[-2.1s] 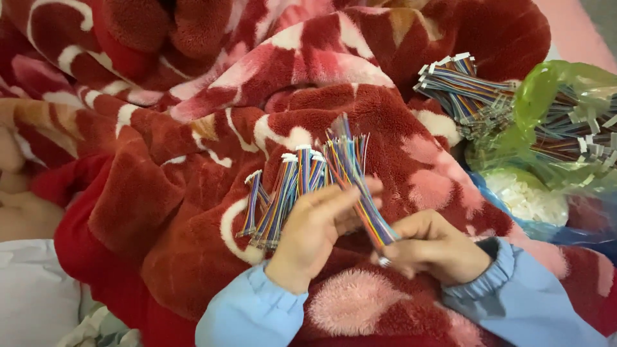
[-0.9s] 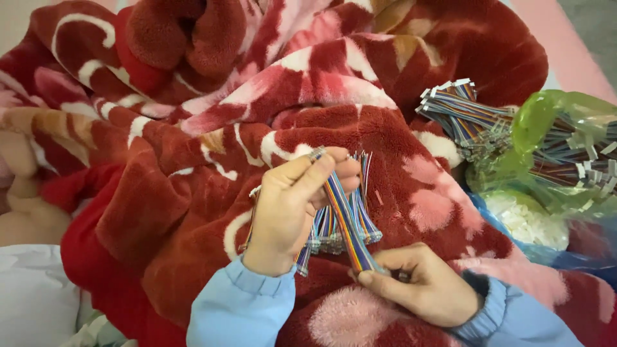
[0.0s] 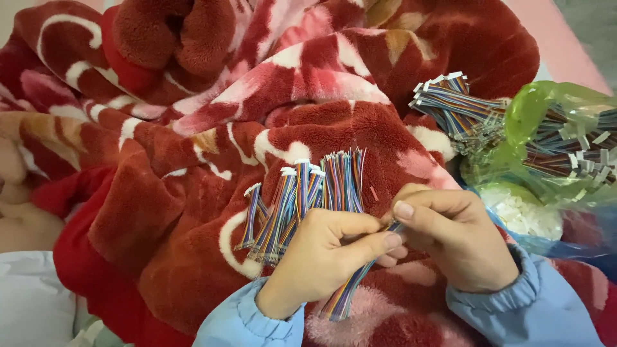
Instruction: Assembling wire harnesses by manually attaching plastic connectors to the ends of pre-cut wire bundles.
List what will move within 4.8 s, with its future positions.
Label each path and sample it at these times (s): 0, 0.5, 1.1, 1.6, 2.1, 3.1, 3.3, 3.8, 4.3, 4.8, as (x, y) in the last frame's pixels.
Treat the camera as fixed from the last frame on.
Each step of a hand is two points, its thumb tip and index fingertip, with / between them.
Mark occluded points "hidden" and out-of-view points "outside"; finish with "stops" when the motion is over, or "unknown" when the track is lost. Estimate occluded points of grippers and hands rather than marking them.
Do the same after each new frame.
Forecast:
multicolored wire bundle: (361, 270) (359, 275) (363, 275) (361, 276) (333, 234) (339, 272) (333, 273) (322, 272) (315, 273) (315, 273)
small white plastic connector: hidden hidden hidden hidden (395, 220) (369, 232) (374, 238) (377, 244) stops
small white plastic connector: hidden hidden hidden hidden (407, 218) hidden hidden hidden (398, 242) (399, 243)
left hand: (398, 240)/(401, 255) (399, 248)/(403, 261) (400, 248)/(408, 258) (397, 249)/(403, 258) (353, 201)/(364, 201) (376, 250)/(378, 261) (371, 259)/(375, 267) (363, 262)/(359, 274) (362, 263)/(352, 278) (359, 262)/(354, 273)
right hand: (397, 207)/(386, 223) (395, 217)/(390, 236) (399, 214)/(391, 237) (396, 225)/(382, 221) (408, 208)/(388, 182) (383, 245)/(369, 245) (386, 245)/(371, 239) (387, 252)/(368, 239) (386, 258)/(368, 239) (383, 256)/(365, 237)

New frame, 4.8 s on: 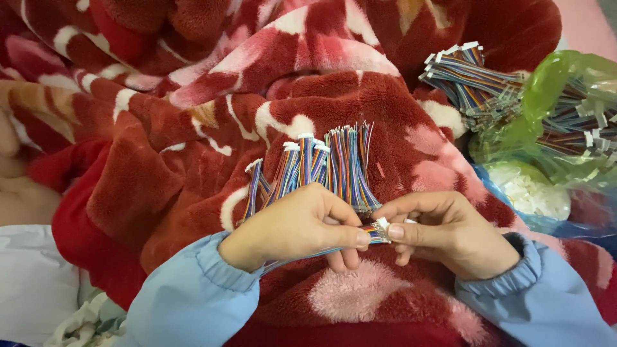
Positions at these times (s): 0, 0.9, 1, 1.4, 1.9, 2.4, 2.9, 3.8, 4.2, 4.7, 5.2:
multicolored wire bundle: (321, 252) (330, 251) (330, 251) (335, 260) (344, 261) (346, 264) (340, 263) (336, 274) (329, 267) (328, 266) (325, 260)
small white plastic connector: (383, 225) (385, 229) (386, 231) (393, 232) (392, 225) (392, 219) (392, 213) (389, 220) (390, 234) (386, 232) (381, 226)
small white plastic connector: (410, 222) hidden hidden hidden hidden hidden hidden (423, 221) stops
left hand: (369, 241)/(363, 252) (370, 221)/(373, 235) (371, 220)/(373, 235) (377, 234)/(377, 248) (383, 233)/(384, 248) (385, 240)/(389, 255) (375, 238)/(378, 255) (381, 261)/(379, 276) (376, 254)/(373, 271) (376, 254)/(368, 271) (371, 245)/(361, 264)
right hand: (393, 235)/(374, 215) (392, 231)/(375, 191) (392, 233)/(375, 197) (392, 224)/(367, 213) (392, 209)/(372, 221) (392, 213)/(376, 226) (403, 216)/(378, 201) (397, 234)/(377, 202) (401, 247)/(374, 227) (396, 240)/(371, 224) (388, 236)/(372, 220)

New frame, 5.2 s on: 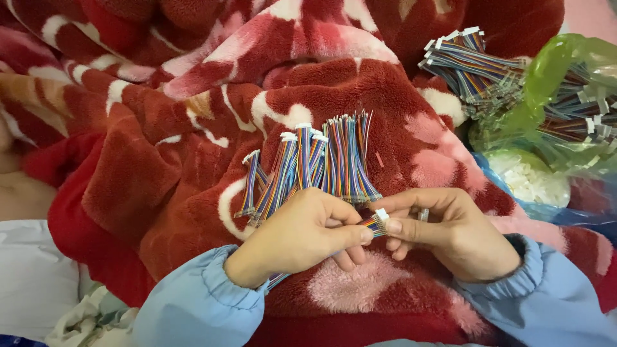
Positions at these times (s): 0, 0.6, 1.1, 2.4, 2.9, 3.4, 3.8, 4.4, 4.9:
multicolored wire bundle: (325, 251) (319, 246) (328, 241) (326, 228) (323, 224) (325, 231) (285, 198) (287, 190) (287, 190)
small white plastic connector: (382, 216) (374, 222) (384, 213) (382, 211) (381, 208) (377, 208) (292, 143) stops
left hand: (372, 235)/(361, 255) (369, 234)/(366, 247) (351, 216)/(355, 230) (373, 226)/(357, 233) (372, 217)/(343, 231) (372, 222)/(344, 234) (301, 166)/(275, 129) (365, 198)/(365, 200) (386, 209)/(392, 204)
right hand: (388, 226)/(372, 210) (378, 233)/(366, 220) (387, 223)/(375, 209) (383, 223)/(376, 210) (384, 218)/(375, 206) (383, 217)/(372, 204) (372, 190)/(374, 195) (376, 212)/(383, 215) (374, 225)/(387, 255)

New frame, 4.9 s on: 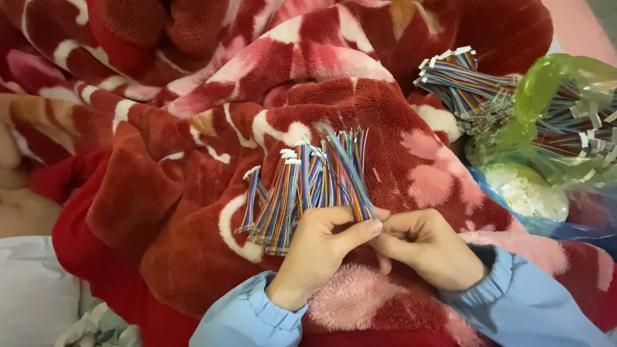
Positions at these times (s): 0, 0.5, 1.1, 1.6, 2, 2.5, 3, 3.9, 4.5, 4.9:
multicolored wire bundle: (351, 183) (345, 181) (349, 178) (344, 182) (332, 204) (351, 259) (357, 260) (349, 260) (347, 246) (332, 245)
small white plastic connector: hidden hidden hidden hidden hidden hidden hidden hidden (409, 205) (397, 194)
left hand: (379, 224)/(386, 218) (378, 216)/(386, 218) (378, 218)/(375, 239) (364, 193)/(379, 199) (328, 143)/(348, 142) (400, 221)/(383, 246) (395, 228)/(403, 237) (389, 226)/(399, 236) (380, 212)/(384, 228) (367, 214)/(378, 215)
right hand: (369, 239)/(382, 268) (371, 232)/(387, 261) (367, 233)/(395, 266) (370, 241)/(390, 262) (363, 258)/(343, 254) (399, 198)/(390, 202) (402, 189)/(384, 204) (404, 191)/(378, 211) (412, 193)/(388, 165) (388, 200)/(374, 181)

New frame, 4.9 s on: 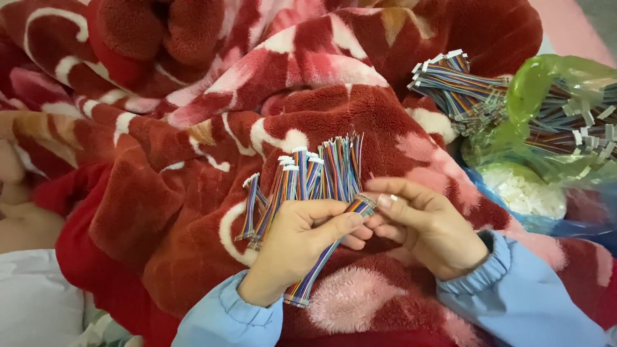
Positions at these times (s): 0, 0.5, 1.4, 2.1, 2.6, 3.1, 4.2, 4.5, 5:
multicolored wire bundle: (328, 251) (331, 275) (333, 280) (321, 269) (319, 270) (318, 270) (312, 269) (312, 268) (316, 257)
small white plastic connector: (391, 199) (381, 227) (369, 238) (381, 236) (377, 234) (376, 236) (369, 235) (370, 236) (374, 225)
left hand: (361, 219)/(373, 220) (367, 253)/(372, 266) (371, 259)/(378, 266) (365, 256)/(362, 268) (363, 257)/(359, 271) (363, 257)/(360, 269) (360, 252)/(352, 267) (360, 253)/(351, 268) (360, 242)/(351, 254)
right hand: (383, 205)/(369, 186) (380, 217)/(357, 198) (381, 238)/(370, 227) (390, 243)/(376, 234) (386, 243)/(369, 229) (386, 243)/(369, 230) (373, 243)/(365, 238) (373, 244)/(368, 240) (378, 231)/(369, 225)

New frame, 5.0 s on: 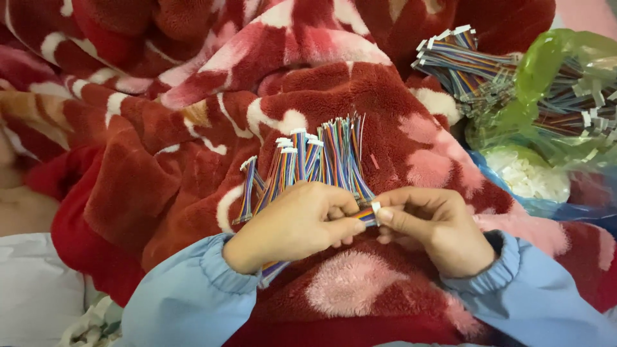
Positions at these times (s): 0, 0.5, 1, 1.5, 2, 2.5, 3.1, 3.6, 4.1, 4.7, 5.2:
multicolored wire bundle: (316, 241) (320, 249) (291, 196) (301, 193) (301, 193) (290, 196) (281, 193) hidden hidden hidden hidden
small white plastic connector: (376, 208) (374, 207) (296, 149) (297, 149) (298, 148) (300, 148) (291, 143) hidden hidden hidden hidden
handful of white plastic connectors: hidden hidden hidden hidden hidden hidden (578, 174) (417, 165) (411, 174) stops
left hand: (362, 226)/(352, 238) (366, 223)/(351, 240) (297, 165)/(284, 133) (319, 172)/(317, 143) (322, 178)/(326, 155) (285, 168)/(290, 154) (295, 190)/(270, 136) (334, 191)/(327, 159) (350, 196)/(345, 188) (351, 162)/(349, 150) (377, 200)/(352, 232)
right hand: (380, 214)/(371, 209) (379, 215)/(369, 206) (558, 177)/(540, 172) (505, 176)/(512, 161) (497, 169)/(510, 160) (496, 182)/(504, 165) (582, 137)/(582, 146) (384, 174)/(388, 145) (439, 117)/(412, 128) (390, 154)/(364, 178) (368, 210)/(401, 233)

